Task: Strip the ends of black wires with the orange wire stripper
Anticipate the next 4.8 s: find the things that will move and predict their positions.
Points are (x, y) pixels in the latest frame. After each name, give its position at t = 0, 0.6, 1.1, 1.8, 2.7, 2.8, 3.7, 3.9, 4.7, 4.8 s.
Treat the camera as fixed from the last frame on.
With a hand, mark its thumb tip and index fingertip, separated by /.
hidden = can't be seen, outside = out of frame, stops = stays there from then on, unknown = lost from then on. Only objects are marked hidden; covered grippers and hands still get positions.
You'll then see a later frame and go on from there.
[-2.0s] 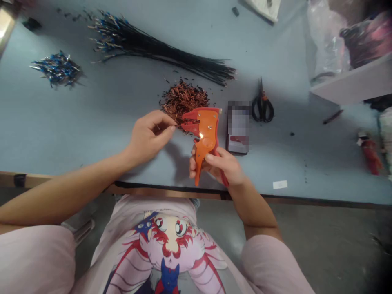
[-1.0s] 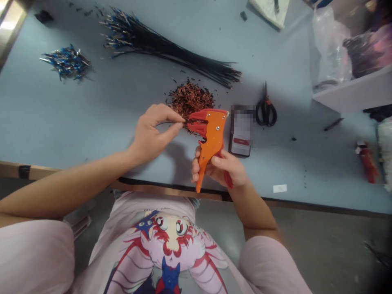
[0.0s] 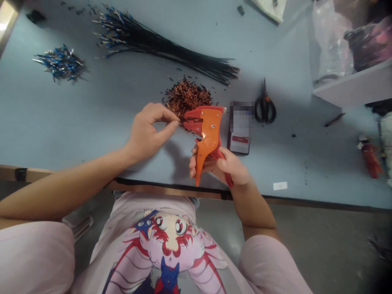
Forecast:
orange wire stripper: (209, 138) (184, 155) (187, 159) (187, 159) (187, 159) (187, 159) (187, 159) (185, 160) (212, 132) (210, 135)
short black wire: (181, 121) (174, 112) (192, 146) (184, 133) (189, 143) (189, 143) (179, 118) (171, 108) (185, 130) (185, 130)
left hand: (176, 122)/(177, 126) (171, 112)/(171, 116) (187, 146)/(188, 147) (178, 134)/(179, 136) (186, 145)/(183, 147) (185, 145)/(181, 147) (177, 117)/(176, 122) (177, 108)/(169, 111) (189, 132)/(182, 131) (191, 132)/(182, 133)
right hand: (218, 162)/(195, 152) (188, 163)/(188, 149) (204, 148)/(199, 149) (212, 140)/(202, 132) (204, 141)/(200, 146) (207, 140)/(202, 145) (210, 139)/(202, 132) (187, 172)/(190, 148) (209, 141)/(196, 140) (208, 147)/(193, 144)

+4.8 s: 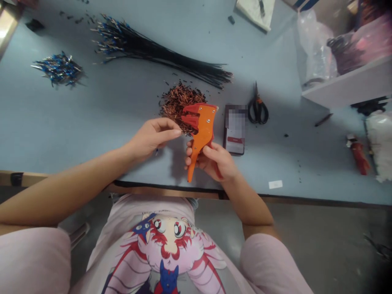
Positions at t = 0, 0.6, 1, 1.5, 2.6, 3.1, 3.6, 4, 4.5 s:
short black wire: (181, 131) (186, 140) (186, 142) (187, 142) (170, 114) (175, 121) (176, 122) (175, 127) (169, 121)
left hand: (186, 134)/(178, 135) (191, 143)/(190, 141) (190, 145)/(190, 143) (190, 144)/(191, 143) (169, 118)/(169, 120) (174, 123)/(175, 126) (175, 125)/(175, 126) (173, 129)/(172, 133) (171, 125)/(168, 126)
right hand: (203, 147)/(189, 145) (209, 155)/(189, 153) (205, 156)/(192, 155) (203, 151)/(198, 158) (203, 147)/(196, 143) (199, 155)/(193, 146) (198, 152)/(195, 154) (195, 151)/(198, 162) (208, 149)/(197, 145)

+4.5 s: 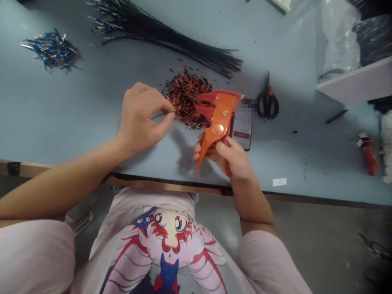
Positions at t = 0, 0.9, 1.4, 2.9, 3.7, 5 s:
orange wire stripper: (218, 127) (210, 133) (209, 135) (207, 135) (180, 154) (184, 153)
short black wire: (174, 112) (177, 109) (180, 114) (178, 118) (179, 117) (189, 130)
left hand: (175, 117)/(172, 118) (174, 110)/(174, 114) (177, 115)/(179, 119) (177, 119)/(173, 125) (178, 117)/(176, 122) (183, 131)/(182, 135)
right hand: (216, 143)/(202, 139) (205, 147)/(197, 144) (206, 159)/(194, 150) (217, 142)/(193, 146) (181, 164)/(182, 147) (201, 138)/(196, 130)

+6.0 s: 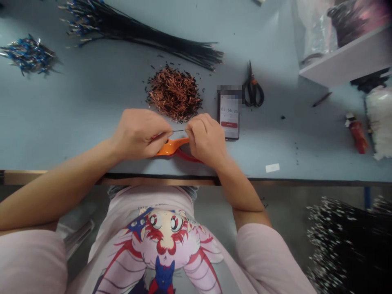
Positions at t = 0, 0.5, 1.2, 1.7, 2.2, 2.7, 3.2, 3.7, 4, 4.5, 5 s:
orange wire stripper: (172, 147) (172, 147) (162, 157) (164, 157) (160, 156) (166, 157) (166, 157) (166, 157) (166, 157) (166, 157) (199, 112)
short black wire: (176, 131) (139, 83) (155, 104) (154, 102) (158, 112) (167, 127) (173, 132) (159, 109) (149, 94) stops
left hand: (170, 133)/(166, 140) (123, 81)/(125, 87) (151, 104)/(152, 113) (152, 104)/(150, 106) (152, 116)/(155, 114) (162, 124)/(166, 130) (167, 130)/(167, 136) unknown
right hand: (190, 128)/(185, 132) (201, 116)/(197, 118) (164, 159)/(169, 149) (170, 133)/(173, 131) (158, 158)/(162, 142) (183, 130)/(177, 130) (183, 135)/(179, 137) (208, 113)/(200, 115) (194, 119)/(190, 120) (172, 168)/(170, 149) (201, 128)/(187, 122)

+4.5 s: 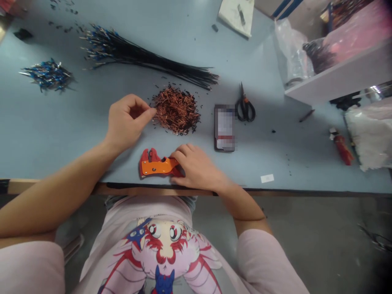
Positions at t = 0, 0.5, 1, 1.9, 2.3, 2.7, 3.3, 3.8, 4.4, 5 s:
orange wire stripper: (167, 167) (199, 127) (190, 136) (185, 142) (185, 143) (185, 142) (185, 143) (187, 138) (208, 122) (198, 129)
short black wire: (156, 109) (154, 108) (167, 128) (171, 143) (172, 144) (172, 143) (172, 143) (174, 138) (173, 143) (179, 141)
left hand: (154, 109)/(148, 113) (154, 112)/(151, 109) (169, 131)/(169, 131) (172, 144)/(179, 143) (175, 144)/(179, 145) (173, 143)/(179, 146) (174, 144)/(179, 145) (173, 141)/(178, 141) (171, 143)/(172, 146) (175, 143)/(176, 140)
right hand: (172, 178)/(171, 159) (200, 141)/(187, 135) (193, 141)/(182, 147) (193, 148)/(177, 156) (191, 147)/(179, 158) (191, 146)/(179, 157) (189, 145)/(180, 158) (190, 133)/(184, 153) (220, 110)/(198, 128) (182, 144)/(187, 136)

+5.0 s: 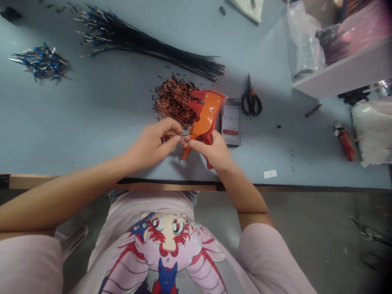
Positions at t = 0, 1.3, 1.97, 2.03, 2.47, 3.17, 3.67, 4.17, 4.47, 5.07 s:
orange wire stripper: (205, 123) (207, 120) (170, 136) (169, 136) (165, 139) (166, 145) (172, 139) (165, 143) (162, 147) (179, 119)
short black wire: (184, 136) (182, 135) (93, 121) (97, 122) (97, 123) (106, 127) (105, 125) (87, 119) (102, 108) (140, 89)
left hand: (180, 138)/(181, 135) (174, 140)/(174, 141) (84, 130)/(84, 129) (89, 130)/(86, 129) (104, 134)/(90, 128) (110, 138)/(99, 129) (87, 126)/(100, 131) (76, 128)/(89, 131) (94, 116)/(103, 108) (138, 95)/(142, 94)
right hand: (188, 139)/(192, 131) (194, 133)/(197, 129) (176, 143)/(176, 134) (174, 144)/(175, 135) (173, 144)/(173, 136) (176, 143)/(166, 140) (179, 139)/(174, 133) (170, 144)/(168, 135) (167, 148)/(165, 138) (175, 136)/(176, 120)

